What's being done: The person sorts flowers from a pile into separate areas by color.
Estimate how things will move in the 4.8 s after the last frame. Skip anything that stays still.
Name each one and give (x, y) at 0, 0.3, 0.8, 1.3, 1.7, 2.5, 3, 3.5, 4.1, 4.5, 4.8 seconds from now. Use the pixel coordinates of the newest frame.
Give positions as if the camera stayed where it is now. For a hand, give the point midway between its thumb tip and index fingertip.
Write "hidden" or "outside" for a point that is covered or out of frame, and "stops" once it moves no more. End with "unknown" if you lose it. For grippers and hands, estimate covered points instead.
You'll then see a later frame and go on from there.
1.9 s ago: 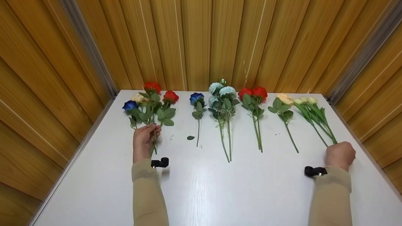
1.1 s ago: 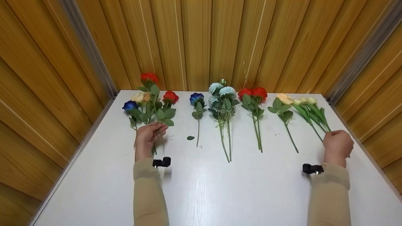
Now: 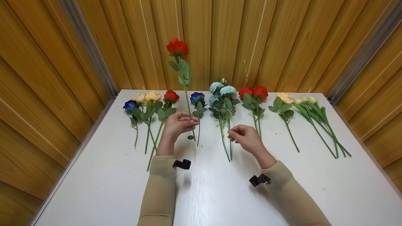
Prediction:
red rose: (185, 85) (194, 84) (207, 82) (209, 86) (215, 86) (250, 94) (260, 102) (258, 106) (257, 108) stops
left hand: (197, 120) (206, 121) (214, 123) (216, 124) (201, 120) (163, 125) (158, 137) (160, 137) (172, 138) (174, 134) (175, 133)
right hand: (233, 135) (215, 134) (212, 135) (213, 137) (222, 137) (257, 137) (269, 141) (267, 146) (264, 149) stops

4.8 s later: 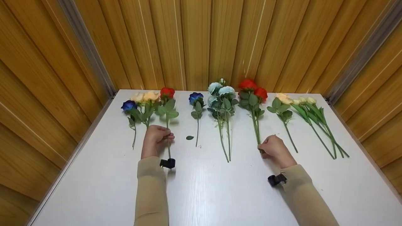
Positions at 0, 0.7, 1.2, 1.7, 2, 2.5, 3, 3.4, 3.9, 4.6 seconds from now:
red rose: (168, 122) (167, 121) (165, 116) (169, 108) (178, 104) (201, 103) (213, 107) (222, 112) (228, 107) (253, 110)
left hand: (173, 134) (172, 132) (171, 128) (177, 122) (186, 119) (209, 121) (221, 126) (228, 130) (213, 121) (161, 117)
right hand: (264, 150) (263, 150) (267, 141) (258, 137) (250, 137) (234, 141) (223, 147) (225, 148) (233, 142) (258, 136)

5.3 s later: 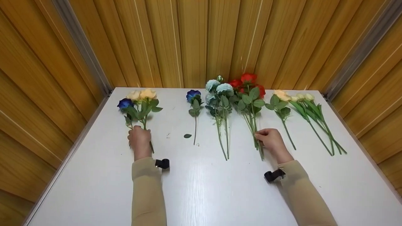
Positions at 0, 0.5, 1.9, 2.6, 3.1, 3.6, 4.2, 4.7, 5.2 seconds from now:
peach rose: (146, 116) (147, 116) (154, 112) (164, 100) (185, 94) (213, 100) (221, 104) (223, 103) (235, 94)
left hand: (147, 132) (147, 137) (162, 126) (174, 119) (195, 117) (220, 125) (227, 130) (225, 126) (203, 119)
right hand: (259, 136) (258, 138) (260, 137) (258, 131) (246, 133) (230, 141) (224, 146) (226, 144) (238, 135)

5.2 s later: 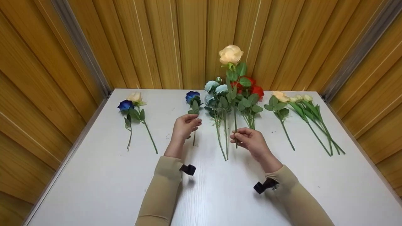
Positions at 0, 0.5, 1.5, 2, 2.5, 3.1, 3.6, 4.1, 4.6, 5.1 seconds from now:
peach rose: (234, 95) (258, 91) (278, 113) (277, 114) stops
cream rose: (144, 121) (144, 121) (142, 122) (149, 121) (154, 122) (153, 116) (158, 109) (173, 102) (192, 102) (213, 107)
left hand: (202, 119) (166, 119) (148, 135) (158, 131) (162, 131) (162, 127) (167, 121) (182, 117) (202, 119) (219, 126)
right hand: (237, 136) (260, 126) (287, 134) (289, 136) (289, 138) (289, 136) (280, 129) (264, 128) (246, 133) (229, 143)

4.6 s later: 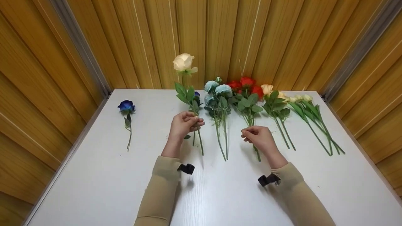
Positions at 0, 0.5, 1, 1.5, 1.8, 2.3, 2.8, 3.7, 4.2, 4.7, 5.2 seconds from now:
cream rose: (191, 102) (212, 108) (218, 110) (219, 108) (225, 103) (247, 98) (278, 99) (281, 112) stops
left hand: (201, 119) (219, 126) (225, 128) (222, 125) (211, 119) (174, 109) (131, 117) (131, 130) (131, 132) (133, 134) (136, 133)
right hand: (246, 133) (229, 143) (223, 147) (226, 144) (231, 139) (254, 130) (286, 127) (289, 133) stops

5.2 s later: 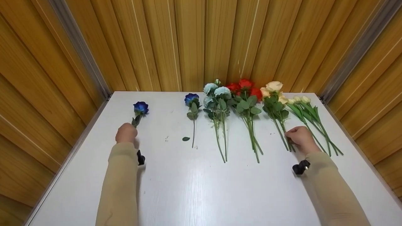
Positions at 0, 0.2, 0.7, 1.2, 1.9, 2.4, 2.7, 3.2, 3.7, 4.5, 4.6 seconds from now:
blue rose: (135, 122) (137, 123) (145, 122) (150, 117) (177, 110) (195, 109) (200, 111) (199, 113) (197, 111) (193, 113) (193, 114)
left hand: (136, 135) (141, 137) (146, 137) (156, 128) (186, 122) (205, 124) (209, 126) (209, 127) (195, 120) (200, 122) (200, 123)
right hand: (289, 136) (290, 136) (293, 131) (275, 125) (238, 127) (214, 138) (207, 144) (206, 143) (202, 137) (198, 136) (198, 137)

